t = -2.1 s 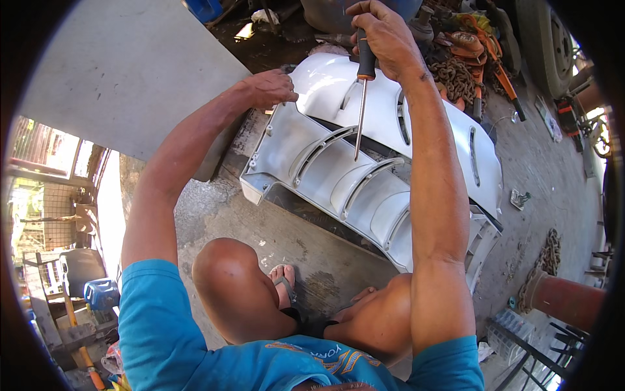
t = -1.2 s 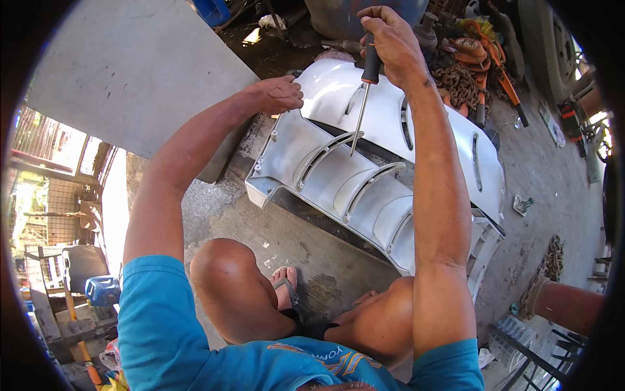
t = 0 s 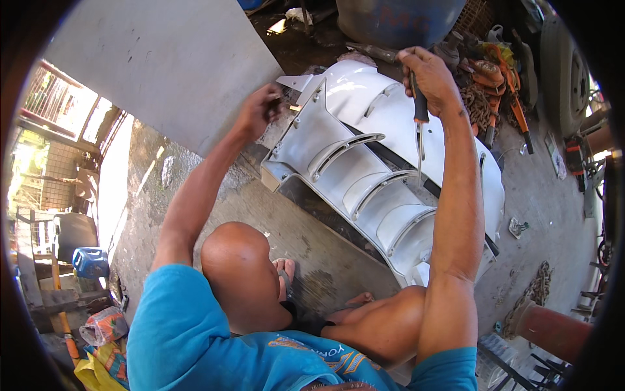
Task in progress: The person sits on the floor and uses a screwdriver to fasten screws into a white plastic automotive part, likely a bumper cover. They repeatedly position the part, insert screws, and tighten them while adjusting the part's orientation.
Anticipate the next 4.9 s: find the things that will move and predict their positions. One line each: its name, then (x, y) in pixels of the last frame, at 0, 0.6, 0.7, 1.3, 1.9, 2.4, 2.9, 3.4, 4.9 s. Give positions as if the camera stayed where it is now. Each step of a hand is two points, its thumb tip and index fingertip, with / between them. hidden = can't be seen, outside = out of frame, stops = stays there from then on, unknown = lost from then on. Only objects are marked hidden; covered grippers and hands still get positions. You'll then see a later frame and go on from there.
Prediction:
black and orange screwdriver: (421, 117) (394, 171) (397, 172) (383, 162) (379, 169) (380, 169) (380, 171) (377, 168) (444, 175)
white ribbed plastic vented panel: (376, 200) (367, 203) (367, 204) (370, 208) (370, 209) (376, 213) (378, 214) (380, 213) (384, 218)
left hand: (271, 96)/(280, 98) (293, 166)/(287, 163) (288, 165)/(286, 161) (282, 167)/(279, 165) (292, 126)/(296, 142) (295, 125)/(298, 142) (295, 127)/(293, 147) (292, 127)/(291, 144) (285, 133)/(285, 148)
right hand: (398, 54)/(396, 58) (348, 180)/(332, 156) (343, 174)/(332, 156) (337, 163)/(337, 157) (329, 173)/(330, 165) (331, 174)/(332, 167) (332, 175)/(332, 170) (328, 174)/(328, 169) (420, 165)/(426, 143)

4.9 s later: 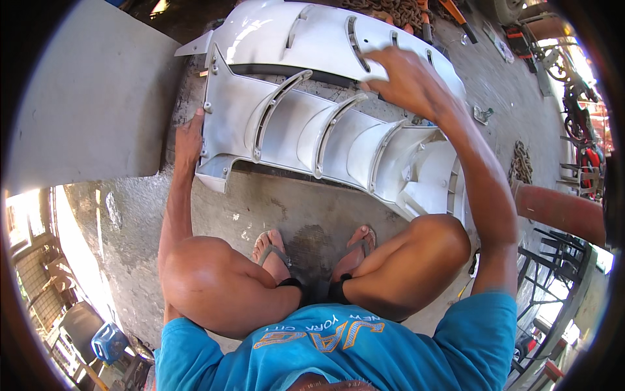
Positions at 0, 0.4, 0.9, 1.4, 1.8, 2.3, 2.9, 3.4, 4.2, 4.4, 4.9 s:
black and orange screwdriver: (400, 82) (416, 154) (422, 206) (410, 250) (405, 302) (403, 273) hidden hidden hidden hidden hidden
white ribbed plastic vented panel: (342, 145) (339, 148) (344, 150) (345, 141) (346, 137) (349, 137) (354, 149) stops
left hand: (201, 107)/(208, 122) (196, 113)/(203, 125) (193, 111)/(199, 131) (190, 101)/(195, 120) (189, 100)/(195, 113) (189, 97)/(194, 108) (203, 75)/(195, 90) (424, 209)/(428, 204) (376, 290)/(363, 287) (373, 288)/(362, 280) (364, 278)/(363, 280)
right hand: (369, 79)/(367, 53) (395, 150)/(403, 127) (400, 202)/(408, 181) (390, 249)/(394, 230) (388, 303)/(394, 283) (392, 278)/(396, 262) (391, 262)/(393, 248) (383, 289)/(382, 278) (381, 288)/(378, 280) (377, 273)/(375, 266) (381, 277)/(379, 270)

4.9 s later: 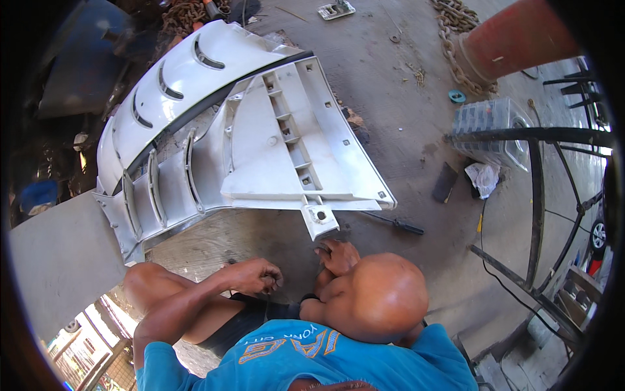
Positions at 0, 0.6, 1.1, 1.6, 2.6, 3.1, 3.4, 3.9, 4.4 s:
left hand: (271, 285)/(279, 285) (265, 282)/(284, 279) (279, 284)/(286, 279) (280, 283)/(287, 277) stops
right hand: (324, 267)/(327, 258) (329, 294)/(329, 280) (326, 310)/(322, 292) (325, 315)/(318, 297) (326, 321)/(315, 304) (325, 322)/(313, 307) (326, 323)/(312, 307) (327, 324)/(312, 310) (327, 326)/(310, 312)

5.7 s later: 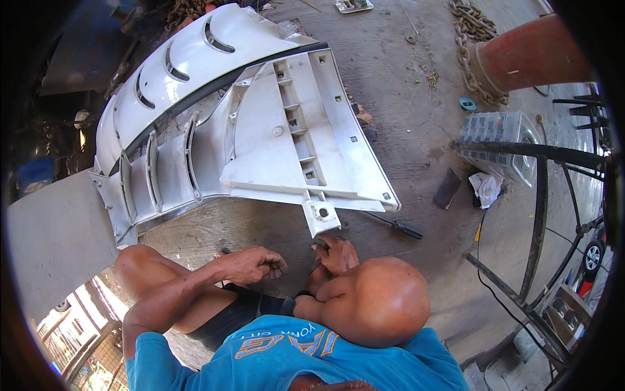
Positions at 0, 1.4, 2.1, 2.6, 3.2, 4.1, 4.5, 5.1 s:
black and orange screwdriver: hidden hidden hidden hidden (400, 240) (445, 85) outside (289, 18)
left hand: (266, 270)/(283, 271) (264, 272)/(280, 273) (272, 276)/(285, 272) (275, 281)/(288, 276) (292, 282)/(287, 277) (293, 69)/(292, 72) (270, 58)/(269, 54) (286, 68)/(286, 63)
right hand: (323, 324)/(308, 309) (327, 323)/(311, 307) (329, 315)/(319, 302) (324, 269)/(322, 259) (389, 244)/(406, 213) (450, 36)/(469, 12) outside (276, 7)/outside

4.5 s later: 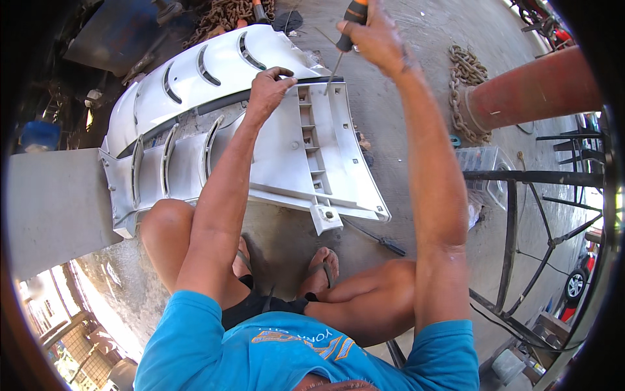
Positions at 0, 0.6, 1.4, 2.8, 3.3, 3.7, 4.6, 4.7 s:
black and orange screwdriver: (346, 41) (318, 50) (318, 58) (325, 63) (332, 64) (336, 65) (330, 63) (322, 61)
white ribbed plastic vented panel: (259, 156) (261, 158) (262, 163) (247, 165) (247, 165) (246, 164) (257, 165) (255, 164)
left hand: (294, 81)/(292, 77) (305, 93)/(305, 88) (309, 100)/(307, 95) (322, 104)/(318, 98) (322, 105)/(318, 100) (321, 106)/(317, 101) (316, 107)/(311, 101) (316, 107)/(311, 101)
right hand: (345, 20)/outside (311, 38)/(329, 16) (312, 26)/(324, 26) (322, 30)/(333, 32) (329, 34)/(343, 34) (329, 35)/(342, 36) (326, 37)/(341, 29) (321, 35)/(330, 27)

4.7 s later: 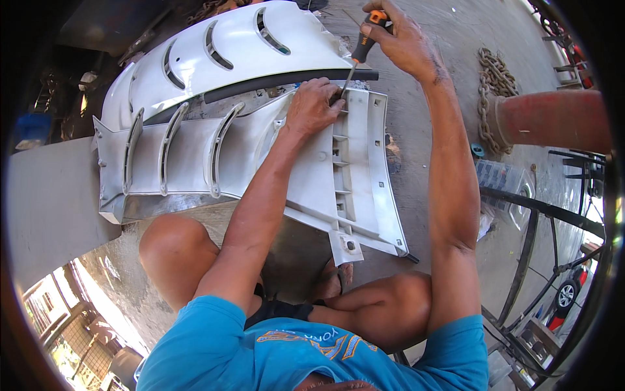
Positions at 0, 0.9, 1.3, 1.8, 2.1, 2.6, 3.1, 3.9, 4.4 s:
white ribbed plastic vented panel: (266, 158) (252, 158) stops
right hand: (363, 25)/(372, 16) (373, 21)/(372, 12) (366, 21)/(369, 7) (370, 16)/(370, 7) (361, 20)/(364, 7) (367, 14)/(367, 3) (367, 19)/(370, 10) (380, 19)/(383, 8) (376, 17)/(378, 9)

